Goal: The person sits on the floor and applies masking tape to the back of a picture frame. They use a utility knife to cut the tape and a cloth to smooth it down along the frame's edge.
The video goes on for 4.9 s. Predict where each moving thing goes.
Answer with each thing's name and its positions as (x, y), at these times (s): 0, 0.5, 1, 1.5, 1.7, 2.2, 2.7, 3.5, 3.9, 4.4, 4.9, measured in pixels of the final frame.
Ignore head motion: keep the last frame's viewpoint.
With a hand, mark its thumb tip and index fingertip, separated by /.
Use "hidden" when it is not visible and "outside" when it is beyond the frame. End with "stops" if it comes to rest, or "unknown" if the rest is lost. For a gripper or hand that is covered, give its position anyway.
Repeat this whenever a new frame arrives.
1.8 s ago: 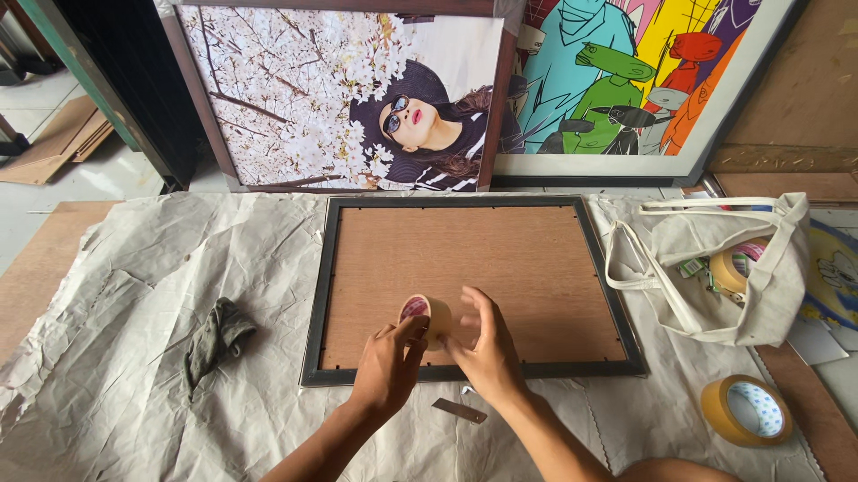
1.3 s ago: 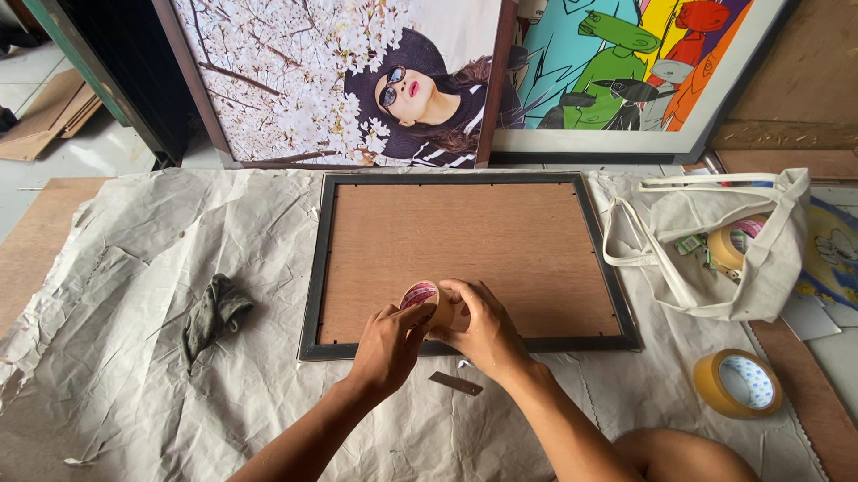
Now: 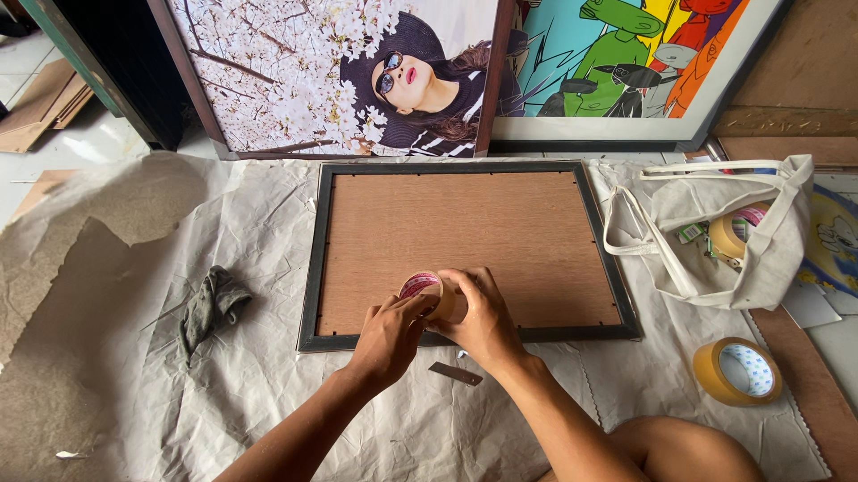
tan tape roll with pink core: (429, 295) (428, 294) (427, 294) (430, 294) (427, 292) (427, 292) (427, 293) (426, 293) (423, 292) (422, 296) (379, 300)
left hand: (424, 331)/(438, 317) (426, 329)/(439, 316) (424, 330)/(437, 318) (429, 330)/(437, 329) (427, 328)/(436, 321) (426, 326)/(439, 314) (429, 328)/(442, 316) (421, 328)/(439, 316) (422, 327)/(439, 312) (423, 329)/(432, 315) (387, 325)/(400, 290)
right hand: (434, 333)/(442, 277) (434, 331)/(444, 275) (434, 331)/(443, 280) (433, 330)/(445, 276) (434, 328)/(444, 280) (431, 329)/(445, 278) (433, 331)/(444, 282) (436, 327)/(442, 278) (429, 327)/(447, 278) (442, 318)/(454, 282) (539, 274)/(562, 266)

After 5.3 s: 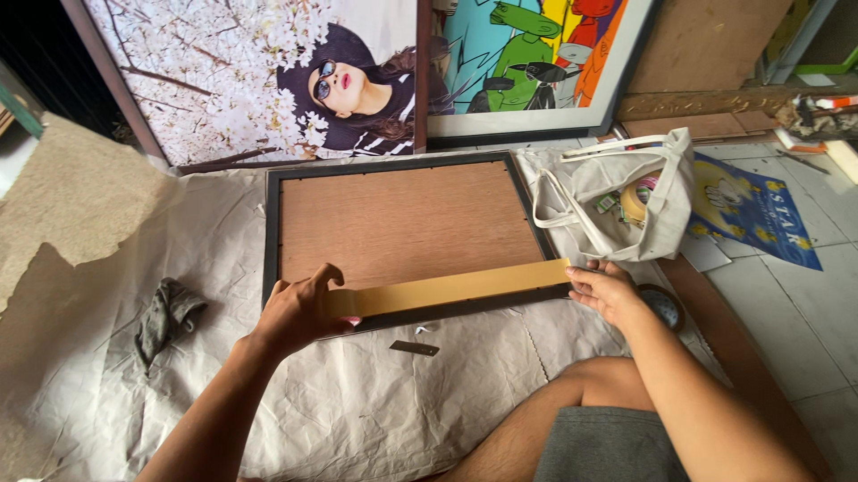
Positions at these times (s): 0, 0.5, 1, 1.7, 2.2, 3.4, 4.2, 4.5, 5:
tan tape roll with pink core: (332, 307) (337, 308) (346, 312) (350, 314) (351, 314) (350, 318) hidden hidden hidden
left hand: (349, 332)/(339, 292) (358, 323)/(357, 310) (365, 328)/(354, 326) stops
right hand: (563, 271)/(587, 266) (556, 290)/(578, 281) (554, 288)/(576, 276) (558, 288)/(577, 274) (559, 291)/(577, 276) (504, 290)/(503, 277) (418, 347)/(421, 296) (409, 359)/(412, 309) (434, 348)/(465, 309)

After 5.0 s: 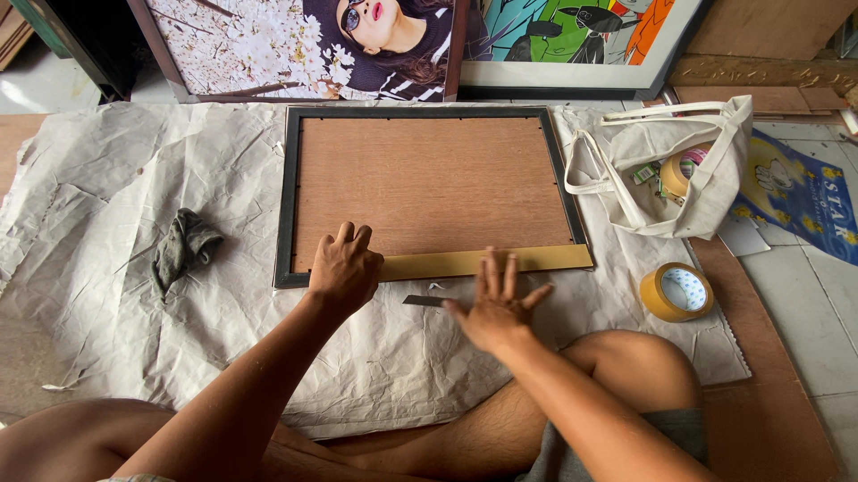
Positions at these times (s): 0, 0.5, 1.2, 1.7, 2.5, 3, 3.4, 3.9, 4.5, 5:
tan tape roll with pink core: hidden (327, 272) (246, 272) (257, 283) (257, 288) (237, 266) (232, 283) (248, 282) stops
left hand: (373, 277)/(370, 276) (352, 293)/(351, 239) (277, 277)/(272, 252) (286, 287)/(293, 269) (291, 291)/(295, 272) (288, 256)/(293, 214) (277, 283)/(284, 253) (279, 282)/(288, 259) (271, 278)/(288, 262) (277, 273)/(289, 262)
right hand: (448, 306)/(482, 271) (361, 328)/(385, 276) (306, 326)/(335, 271) (301, 332)/(327, 272) (341, 329)/(377, 267) (363, 326)/(406, 259) (361, 327)/(406, 260) (360, 326)/(406, 260) (361, 325)/(406, 261) (257, 342)/(278, 276)

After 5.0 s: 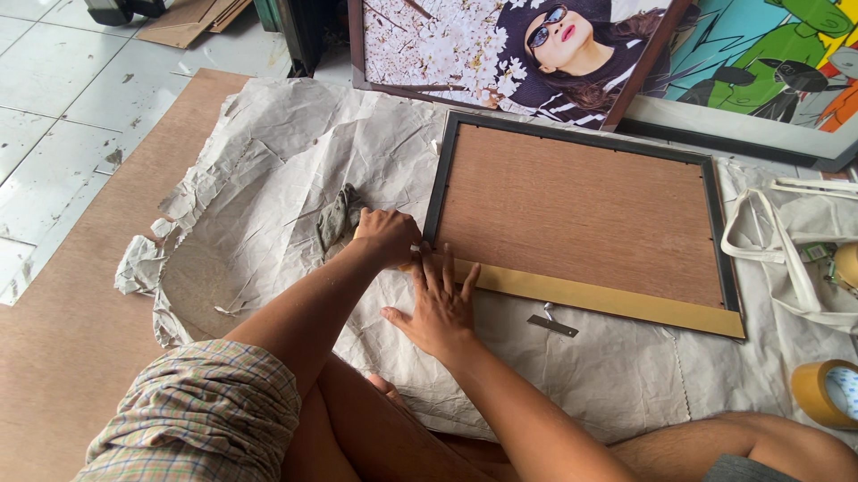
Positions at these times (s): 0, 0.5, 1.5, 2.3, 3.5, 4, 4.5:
tan tape roll with pink core: (392, 263) (393, 265) (374, 243) (393, 256) (400, 257) (375, 246) (375, 246)
metal utility knife blade: (552, 325) (552, 325) (544, 317) (420, 247) (444, 276) (427, 286) (453, 319)
dark gray-green cloth: (339, 220) (339, 220) (339, 220) (339, 220) (339, 220) (345, 208) (350, 196)
left hand: (413, 258)/(423, 251) (406, 258)/(425, 252) (474, 289)/(490, 269) (407, 243)/(431, 249) (412, 267)/(422, 240) (401, 236)/(396, 213) (364, 185)/(359, 186)
right hand: (386, 317)/(416, 262) (402, 312)/(420, 272) (540, 336)/(542, 335) (425, 272)/(432, 278) (447, 275)/(452, 280) (428, 291)/(434, 299) (451, 319)/(450, 328)

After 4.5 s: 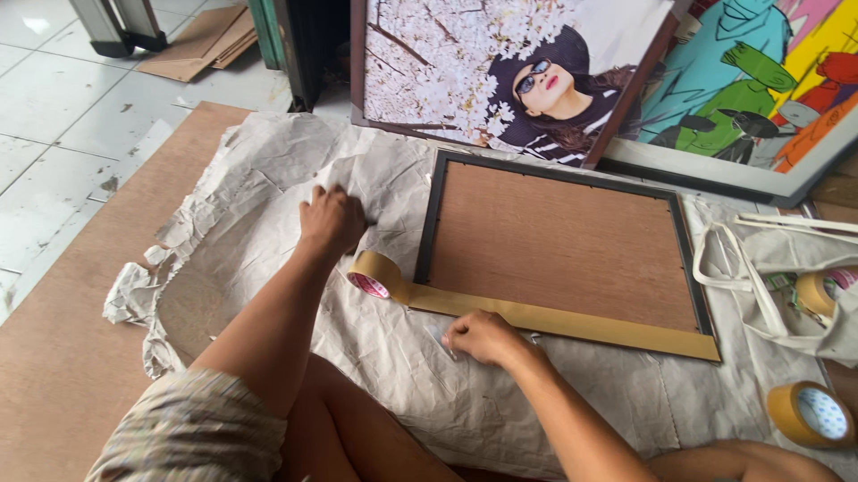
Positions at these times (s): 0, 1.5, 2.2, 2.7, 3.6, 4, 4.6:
metal utility knife blade: (452, 348) (515, 325) (510, 329) (507, 332) (496, 345) (497, 348) (516, 352)
dark gray-green cloth: (351, 228) (516, 366) (529, 372) (526, 375) (513, 362) (513, 363) (539, 384)
left hand: (364, 217)/(358, 218) (495, 329)/(492, 331) (497, 349)/(498, 336) (502, 341)/(498, 345) (499, 356)/(497, 353) (489, 360)/(496, 358) (515, 369)/(508, 357)
right hand: (449, 348)/(447, 357) (518, 329)/(500, 325) (508, 340)/(510, 348) (507, 346)/(497, 344) (506, 352)/(504, 364) (500, 360)/(500, 363) (524, 360)/(515, 346)

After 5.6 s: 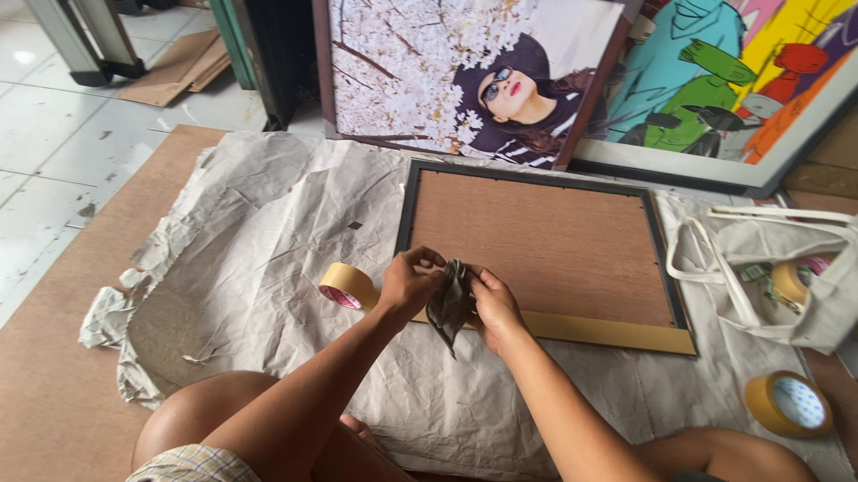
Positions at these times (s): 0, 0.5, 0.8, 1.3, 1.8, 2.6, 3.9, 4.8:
tan tape roll with pink core: (346, 287) (346, 287) (346, 287) (346, 287) (346, 287) (337, 284) (334, 289) (311, 314)
metal utility knife blade: (437, 269) (455, 310) (450, 334) (427, 294) (424, 269) (397, 292) (404, 296) (389, 345)
dark gray-green cloth: (450, 304) (464, 344) (472, 382) (453, 370) (392, 351) (392, 351) (392, 351) (478, 369)
left hand: (442, 280)/(446, 267) (477, 339)/(457, 318) (448, 344)/(450, 333) (424, 302)/(423, 285) (425, 264)/(423, 259) (383, 291)/(401, 292) (385, 298)/(391, 279) (385, 321)/(394, 301)
right hand: (466, 282)/(459, 272) (482, 319)/(476, 321) (471, 351)/(474, 354) (433, 354)/(434, 342) (421, 276)/(422, 264) (397, 304)/(403, 312) (400, 310)/(403, 320) (482, 357)/(459, 347)

